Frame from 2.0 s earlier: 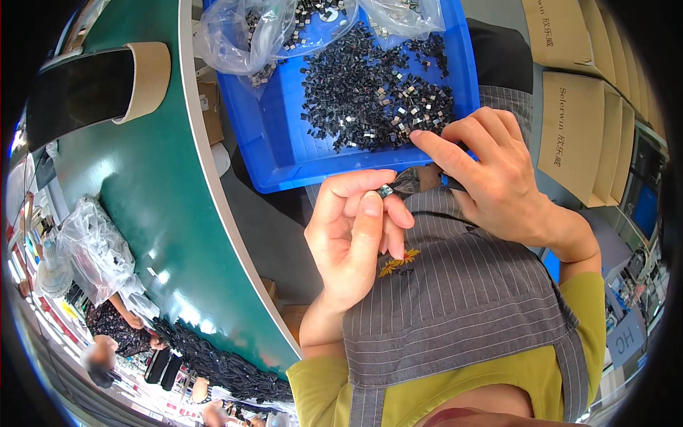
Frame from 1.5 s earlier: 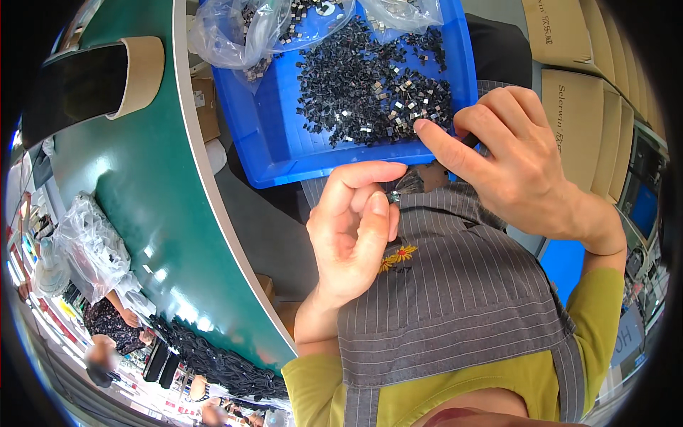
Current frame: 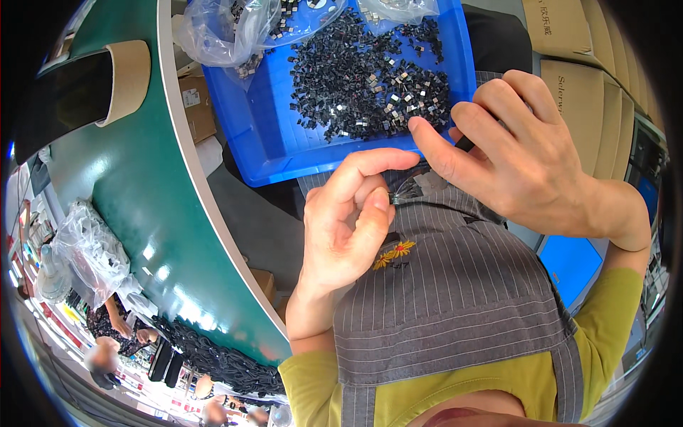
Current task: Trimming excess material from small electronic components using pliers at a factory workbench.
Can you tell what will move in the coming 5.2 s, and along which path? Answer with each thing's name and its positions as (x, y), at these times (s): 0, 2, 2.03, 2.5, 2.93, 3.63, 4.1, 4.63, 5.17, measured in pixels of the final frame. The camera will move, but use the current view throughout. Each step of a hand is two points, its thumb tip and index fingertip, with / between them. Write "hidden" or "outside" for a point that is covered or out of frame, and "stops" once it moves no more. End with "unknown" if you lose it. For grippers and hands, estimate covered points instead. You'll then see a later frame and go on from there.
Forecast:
small metal connector with green circuit board: (392, 199) (389, 190) (391, 192) (395, 197) (396, 196) (392, 193) (387, 177) stops
left hand: (378, 191)/(401, 151) (374, 188)/(391, 168) (374, 190)/(391, 169) (380, 187)/(395, 161) (385, 186)/(404, 158) (379, 179)/(397, 160) (375, 183)/(384, 153) (380, 187)/(386, 160) (387, 184)/(380, 155)
right hand: (469, 144)/(428, 123) (467, 144)/(439, 109) (467, 144)/(439, 109) (470, 137)/(436, 114) (468, 136)/(432, 119) (453, 161)/(429, 145) (457, 142)/(428, 112) (458, 145)/(432, 109) (471, 138)/(438, 104)

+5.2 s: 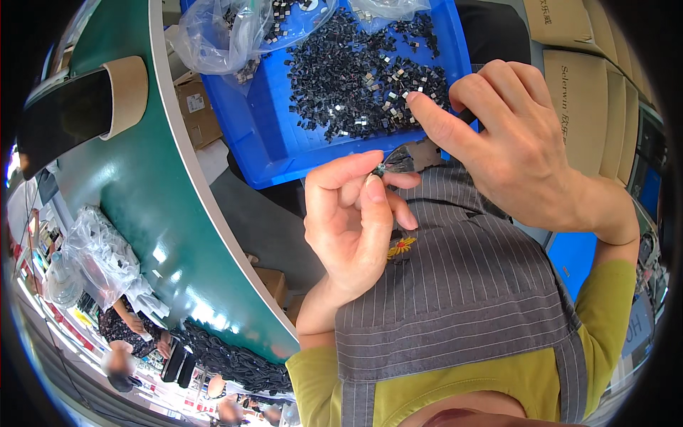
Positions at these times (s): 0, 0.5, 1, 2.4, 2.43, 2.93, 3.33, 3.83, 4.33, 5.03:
cutting pliers with black and blue handles: (437, 152) (432, 149) (426, 151) (425, 158) (425, 159) (430, 154) stops
left hand: (374, 178)/(368, 150) (376, 175)/(358, 146) (366, 171)/(357, 144) (357, 164)/(367, 149) (356, 164)/(367, 149) (349, 157)/(368, 143) (360, 162)/(375, 148) (363, 167)/(375, 145) (369, 164)/(378, 149) (357, 152)/(378, 141)
right hand: (463, 129)/(425, 95) (460, 128)/(421, 93) (457, 129)/(424, 95) (448, 132)/(426, 109) (449, 133)/(425, 110) (447, 135)/(414, 100) (461, 134)/(424, 97) (463, 136)/(432, 100) (460, 133)/(436, 100) (456, 136)/(428, 104)

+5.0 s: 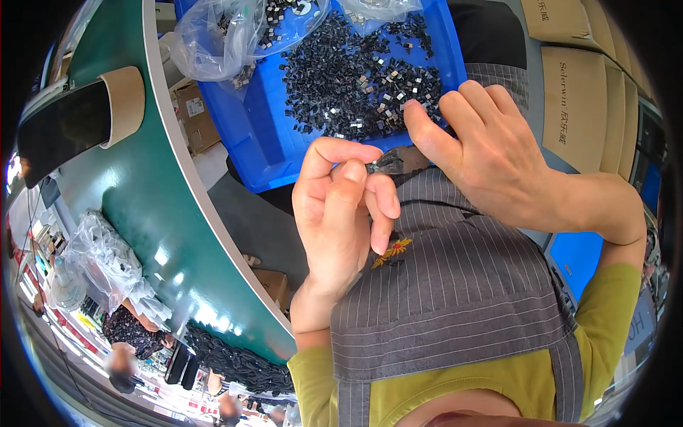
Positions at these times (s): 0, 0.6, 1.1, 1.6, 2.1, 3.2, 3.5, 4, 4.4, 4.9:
cutting pliers with black and blue handles: (426, 158) (430, 149) (421, 153) (444, 155) (441, 154) (442, 156) (437, 154) (426, 151) (425, 152) (428, 166)
small metal connector with green circuit board: (370, 168) (374, 151) (372, 150) (378, 169) (379, 170) (383, 170) (379, 165) (375, 158) (370, 155) (369, 153)
left hand: (347, 157)/(367, 145) (334, 151)/(362, 124) (354, 161)/(359, 120) (357, 167)/(376, 145) (367, 169)/(381, 146) (366, 166)/(380, 146) (366, 159)/(381, 142) (363, 151)/(377, 138) (345, 142)/(371, 131) (354, 161)/(359, 128)
right hand: (447, 137)/(417, 106) (418, 153)/(403, 118) (405, 160)/(392, 132) (456, 135)/(415, 103) (461, 135)/(423, 95) (472, 136)/(436, 97) (468, 131)/(440, 99) (460, 127)/(434, 98) (446, 126)/(420, 98) (425, 185)/(418, 165)

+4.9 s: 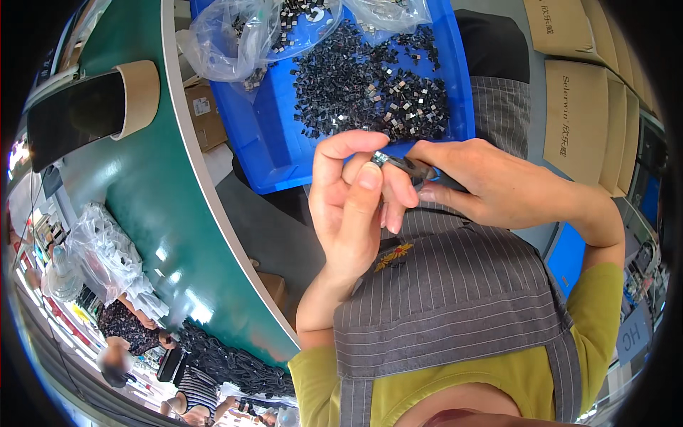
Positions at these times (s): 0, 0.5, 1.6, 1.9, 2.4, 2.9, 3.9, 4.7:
cutting pliers with black and blue handles: (432, 174) (442, 157) (434, 165) (432, 180) (436, 160) (435, 160) (444, 189) (457, 171)
small metal connector with green circuit board: (379, 159) (382, 166) (380, 166) (381, 166) (383, 164) (384, 163) (391, 169) (398, 176)
left hand: (364, 165)/(370, 134) (376, 176)/(375, 142) (378, 173)/(373, 145) (369, 171)/(375, 145) (372, 171)/(373, 142) (380, 170)/(377, 141) (382, 178)/(390, 147) (381, 179)/(398, 153)
right hand: (429, 192)/(423, 172) (459, 146)/(423, 112) (449, 163)/(429, 137) (431, 197)/(429, 175) (459, 161)/(421, 123) (458, 154)/(423, 114) (440, 218)/(426, 195) (465, 171)/(445, 149)

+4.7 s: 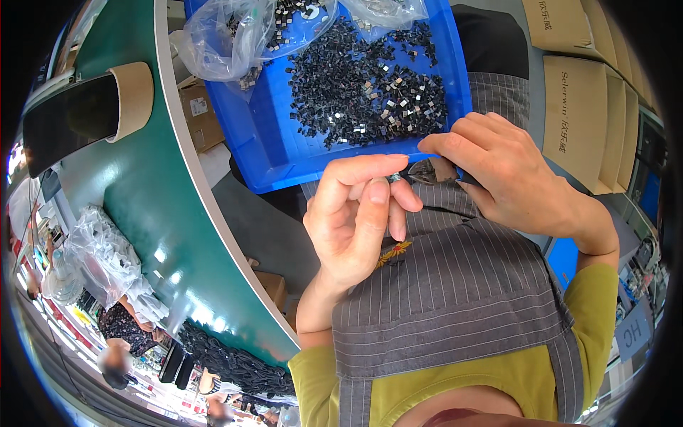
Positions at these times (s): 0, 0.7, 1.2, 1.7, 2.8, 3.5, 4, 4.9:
cutting pliers with black and blue handles: (454, 171) (516, 83) (524, 86) (411, 162) (413, 174) (420, 173) (423, 193) (421, 183)
small metal connector with black plastic casing: hidden hidden hidden (376, 165) (377, 175) (395, 174) (379, 194) (385, 180)
left hand: (376, 180)/(393, 154) (302, 30)/(300, 27) (301, 15)/(291, 14) (369, 172)/(354, 156) (374, 181)/(369, 147) (392, 172)/(403, 155) (373, 196)/(369, 163) (376, 182)/(368, 168)
right hand: (461, 170)/(441, 149) (497, 67)/(509, 46) (506, 73)/(516, 54) (407, 171)/(403, 145) (403, 189)/(398, 154) (411, 188)/(421, 174) (415, 215)/(412, 195) (414, 201)/(415, 180)

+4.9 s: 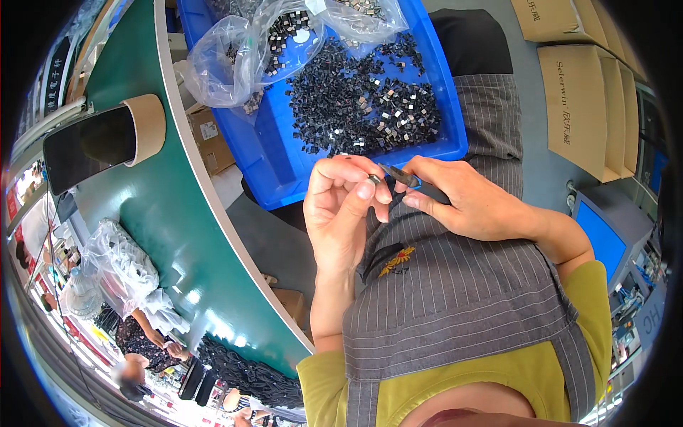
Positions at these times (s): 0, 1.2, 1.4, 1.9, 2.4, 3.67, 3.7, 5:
cutting pliers with black and blue handles: (413, 183) (414, 189) (421, 191) (425, 187) (428, 190) (416, 189) (416, 189) (415, 183)
small metal connector with black plastic casing: (374, 179) (379, 177) (387, 180) (390, 184) (394, 187) (382, 181) (383, 181) (388, 177)
left hand: (365, 182)/(358, 170) (378, 180)/(364, 171) (387, 187)/(380, 177) (378, 182)/(379, 152) (385, 191)/(391, 150) (376, 181)/(354, 135) (376, 181)/(356, 135) (385, 177)/(378, 169)
right hand: (408, 199)/(408, 180) (409, 212)/(415, 196) (416, 213)/(423, 197) (419, 207)/(424, 187) (413, 214)/(412, 200) (410, 215)/(410, 198) (410, 214)/(410, 196) (407, 208)/(415, 206)

